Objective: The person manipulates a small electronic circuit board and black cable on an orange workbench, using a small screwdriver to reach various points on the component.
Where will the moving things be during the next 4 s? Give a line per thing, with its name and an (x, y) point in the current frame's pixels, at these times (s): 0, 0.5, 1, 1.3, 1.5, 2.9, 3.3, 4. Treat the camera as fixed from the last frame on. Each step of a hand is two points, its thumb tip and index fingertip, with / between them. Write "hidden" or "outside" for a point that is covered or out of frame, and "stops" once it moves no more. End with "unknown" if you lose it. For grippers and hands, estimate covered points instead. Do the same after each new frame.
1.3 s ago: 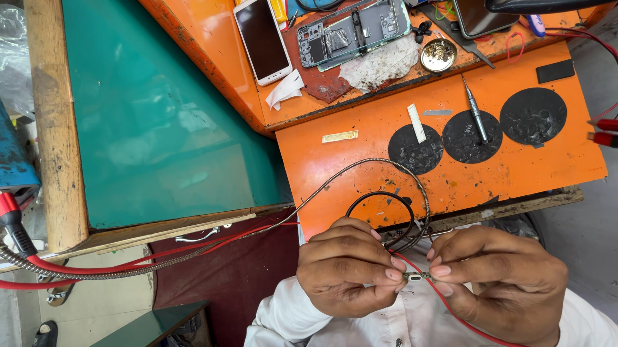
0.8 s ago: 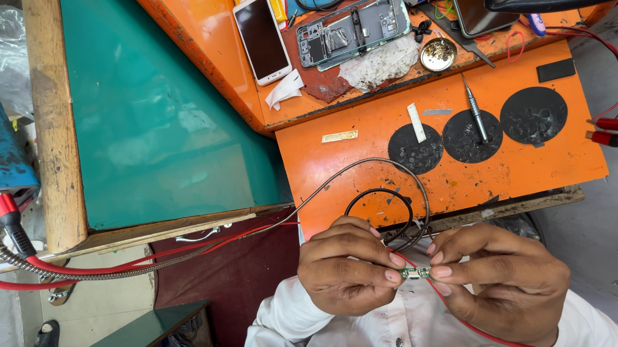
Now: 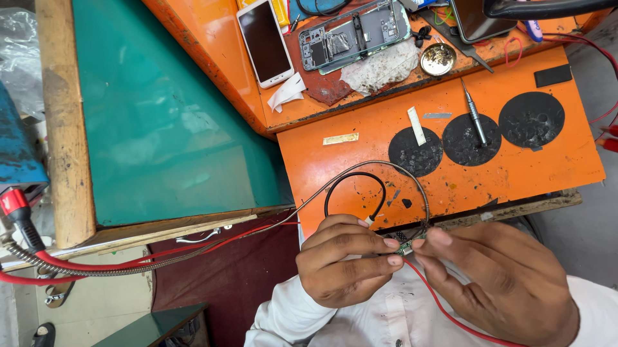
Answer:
small green circuit board: (405, 249) (404, 252) (403, 255) (402, 257) (411, 256) (397, 237) (397, 243) (400, 250)
looped black cable: (359, 173) (356, 175) (368, 186) (369, 175) (371, 174) (358, 180) (363, 184) (364, 194)
left hand: (407, 264)/(398, 262) (399, 248)/(395, 247) (393, 258)/(393, 254) (397, 262)/(395, 259) (399, 261)/(396, 258) (373, 241)/(364, 241) (380, 245)/(368, 243) (388, 260)/(375, 253)
right hand: (418, 257)/(438, 235) (414, 258)/(400, 236) (413, 267)/(407, 236) (413, 270)/(415, 239) (409, 269)/(417, 245) (420, 227)/(428, 194) (414, 246)/(426, 234) (419, 251)/(429, 237)

